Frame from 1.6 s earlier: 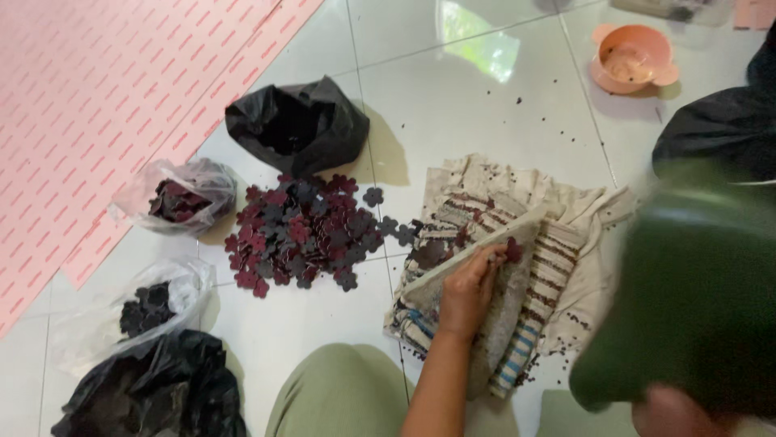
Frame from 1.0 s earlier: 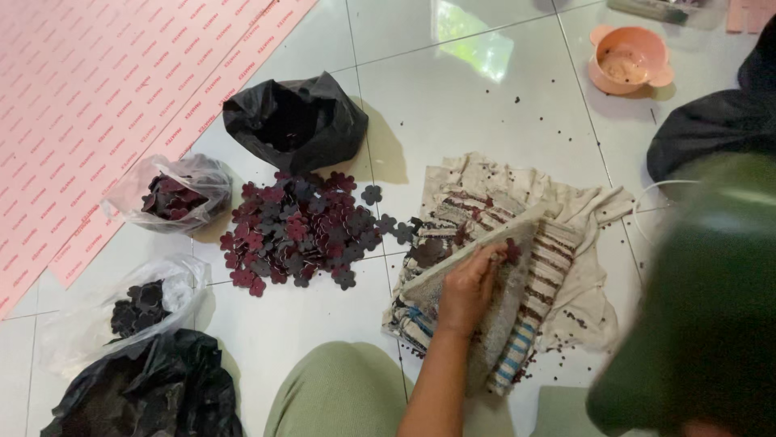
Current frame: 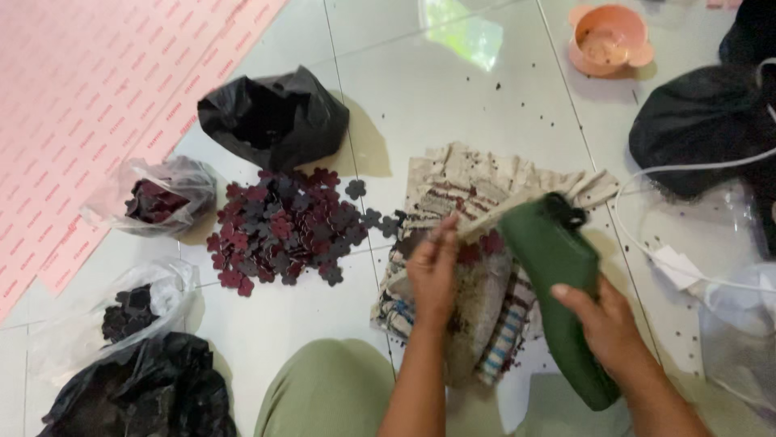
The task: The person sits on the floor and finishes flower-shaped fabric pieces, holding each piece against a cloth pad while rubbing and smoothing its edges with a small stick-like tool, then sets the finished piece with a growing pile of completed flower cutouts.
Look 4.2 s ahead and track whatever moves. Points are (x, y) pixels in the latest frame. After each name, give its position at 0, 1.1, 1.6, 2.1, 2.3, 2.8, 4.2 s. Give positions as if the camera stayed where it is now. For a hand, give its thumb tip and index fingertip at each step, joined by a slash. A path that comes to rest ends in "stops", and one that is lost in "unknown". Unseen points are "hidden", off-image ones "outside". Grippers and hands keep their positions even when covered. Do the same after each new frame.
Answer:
green plastic shoe last: (560, 291) (562, 275) (574, 273) (537, 291) (683, 298) (572, 284) (556, 261)
thin metal punch tool: (444, 232) (462, 240) (488, 240) (497, 239) (501, 239) (499, 236) (485, 238)
left hand: (448, 237)/(450, 223) (474, 239)/(475, 224) (495, 243)/(494, 226) (499, 255)/(504, 237) (498, 252)/(506, 228) (497, 253)/(505, 226) (487, 243)/(481, 234)
right hand: (562, 286)/(560, 272) (566, 264)/(561, 255) (571, 324)/(606, 256) (537, 311)/(564, 249) (597, 337)/(627, 261) (564, 322)/(608, 253) (546, 262)/(575, 221)

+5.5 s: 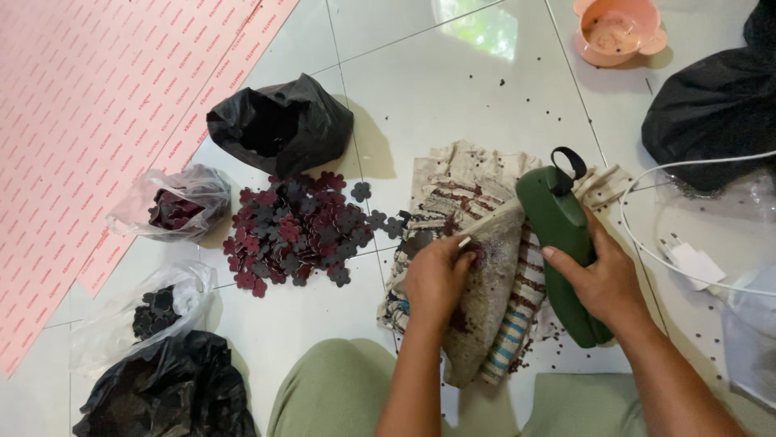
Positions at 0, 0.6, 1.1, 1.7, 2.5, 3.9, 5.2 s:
green plastic shoe last: (563, 249) (570, 247) (579, 245) (591, 235) (594, 251) (597, 256) (572, 248)
thin metal punch tool: (463, 243) (405, 241) (305, 169) (355, 150) hidden hidden hidden
open black plastic bag: (280, 125) (280, 125) (280, 125) (317, 137) (309, 138) (307, 140) (291, 133)
maroon flower cutout: (474, 256) (419, 245) hidden hidden hidden hidden hidden
left hand: (473, 255)/(469, 238) (423, 250)/(416, 244) (307, 169)/(305, 155) (357, 147)/(354, 141) (314, 135)/(306, 137) (320, 140)/(312, 131) (467, 194)/(456, 182)
right hand: (548, 252)/(581, 201) (559, 250)/(591, 204) (559, 244)/(590, 213) (558, 244)/(599, 207) (573, 266)/(605, 245) (579, 266)/(610, 252) (559, 255)/(583, 238)

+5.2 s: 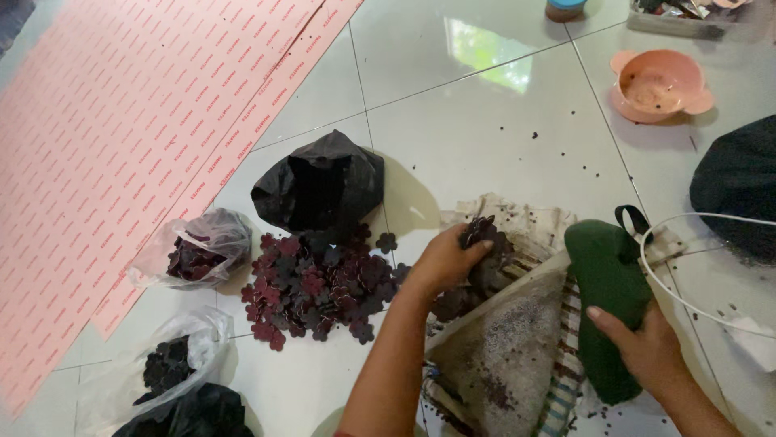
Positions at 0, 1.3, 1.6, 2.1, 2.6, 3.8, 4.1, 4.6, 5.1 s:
green plastic shoe last: (607, 301) (599, 299) (597, 297) (597, 299) (596, 300) (604, 300) (634, 375) (750, 394) (628, 336)
thin metal punch tool: hidden (494, 287) (496, 304) (490, 277) (491, 285) (530, 293) (534, 291) (540, 284) (543, 286)
left hand: (495, 244)/(482, 229) (514, 296)/(504, 295) (512, 308)/(502, 307) (495, 277)/(494, 263) (498, 287)/(500, 280) (529, 299)/(532, 288) (534, 298)/(537, 287) (536, 296)/(541, 280) (537, 294)/(544, 278)
right hand: (594, 310)/(618, 290) (587, 309)/(607, 277) (583, 308)/(605, 273) (580, 310)/(599, 273) (580, 310)/(603, 268) (604, 337)/(649, 276) (591, 383)/(637, 298) (650, 422)/(705, 325) (619, 384)/(664, 309)

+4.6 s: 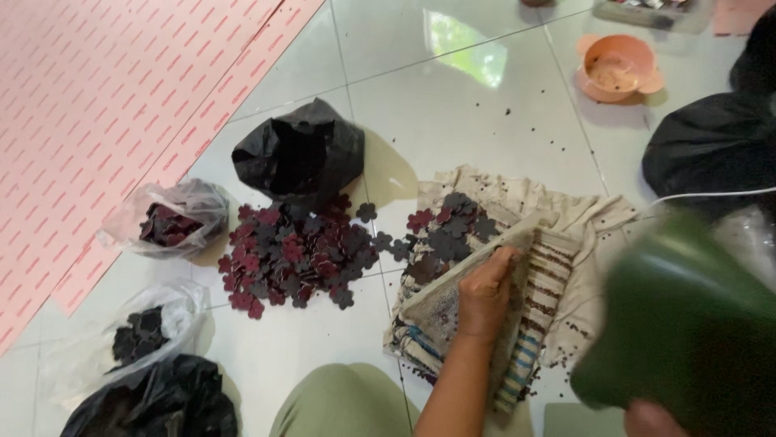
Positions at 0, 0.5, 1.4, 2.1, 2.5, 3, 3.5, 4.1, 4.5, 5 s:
green plastic shoe last: (685, 328) (587, 292) (570, 313) (574, 277) (575, 278) (572, 275) (573, 274) (573, 274) (561, 278) (529, 310)
thin metal punch tool: (510, 254) (513, 255) (453, 248) (367, 252) (442, 228) (461, 276) (468, 266) (469, 269) (485, 274) hidden
maroon flower cutout: (499, 260) (499, 260) (499, 260) (381, 244) hidden hidden hidden hidden hidden hidden
left hand: (507, 265)/(512, 250) (508, 263)/(514, 248) (455, 246)/(457, 232) (389, 244)/(377, 240) (450, 231)/(439, 227) (475, 280)/(461, 281) (470, 270)/(472, 261) (472, 270)/(475, 265) (487, 277)/(489, 268) (496, 289)/(498, 274)
right hand: (604, 358)/(651, 275) (578, 334)/(619, 267) (560, 307)/(581, 284) (568, 272)/(584, 256) (567, 274)/(583, 255) (563, 272)/(583, 253) (563, 271)/(584, 253) (563, 273)/(584, 254) (560, 302)/(580, 267) (522, 326)/(549, 274)

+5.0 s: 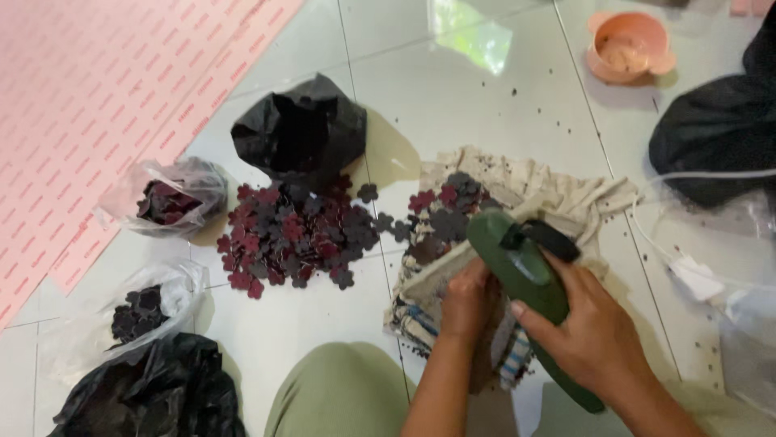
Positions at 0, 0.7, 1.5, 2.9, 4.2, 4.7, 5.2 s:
green plastic shoe last: (529, 291) (560, 291) (541, 307) (570, 284) (566, 281) (566, 283) (611, 322)
thin metal punch tool: hidden hidden (482, 243) (430, 226) (458, 249) (469, 251) (490, 256)
left hand: (496, 272)/(498, 257) (502, 271)/(504, 254) (486, 254)/(487, 245) (450, 234)/(430, 237) (460, 248)/(462, 241) (473, 254)/(477, 249) (489, 269)/(490, 256)
right hand: (522, 307)/(550, 256) (562, 324)/(599, 261) (532, 333)/(563, 273) (564, 279)/(582, 257) (558, 279)/(583, 249) (556, 281)/(584, 245) (535, 330)/(557, 262)

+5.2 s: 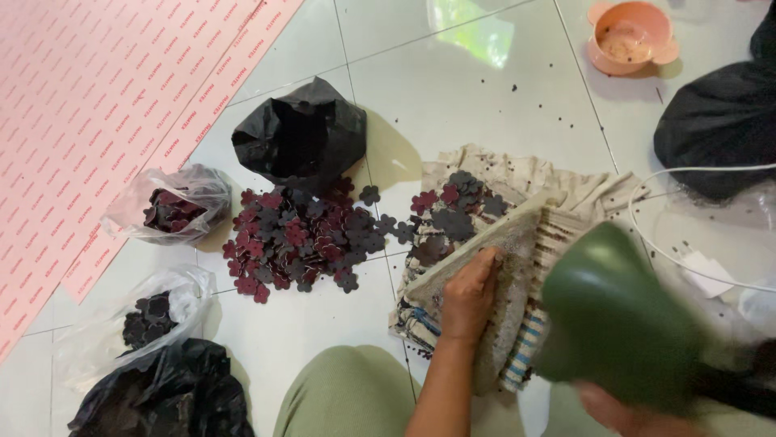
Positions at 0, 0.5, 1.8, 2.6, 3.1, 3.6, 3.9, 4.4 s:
green plastic shoe last: (618, 322) (678, 303) (547, 315) (579, 258) (580, 259) (574, 258) stops
thin metal punch tool: (495, 256) (497, 253) (474, 243) (464, 259) (439, 228) (490, 265) (483, 278) (462, 247)
left hand: (494, 269)/(495, 256) (494, 268)/(495, 250) (468, 245)/(471, 235) (467, 258)/(460, 253) (453, 232)/(437, 225) (477, 265)/(474, 267) (485, 277)/(476, 272) (465, 250)/(464, 241)
right hand: (541, 331)/(562, 261) (572, 344)/(592, 287) (538, 329)/(566, 272) (574, 255)/(593, 234) (571, 258)/(589, 240) (567, 255)/(587, 235) stops

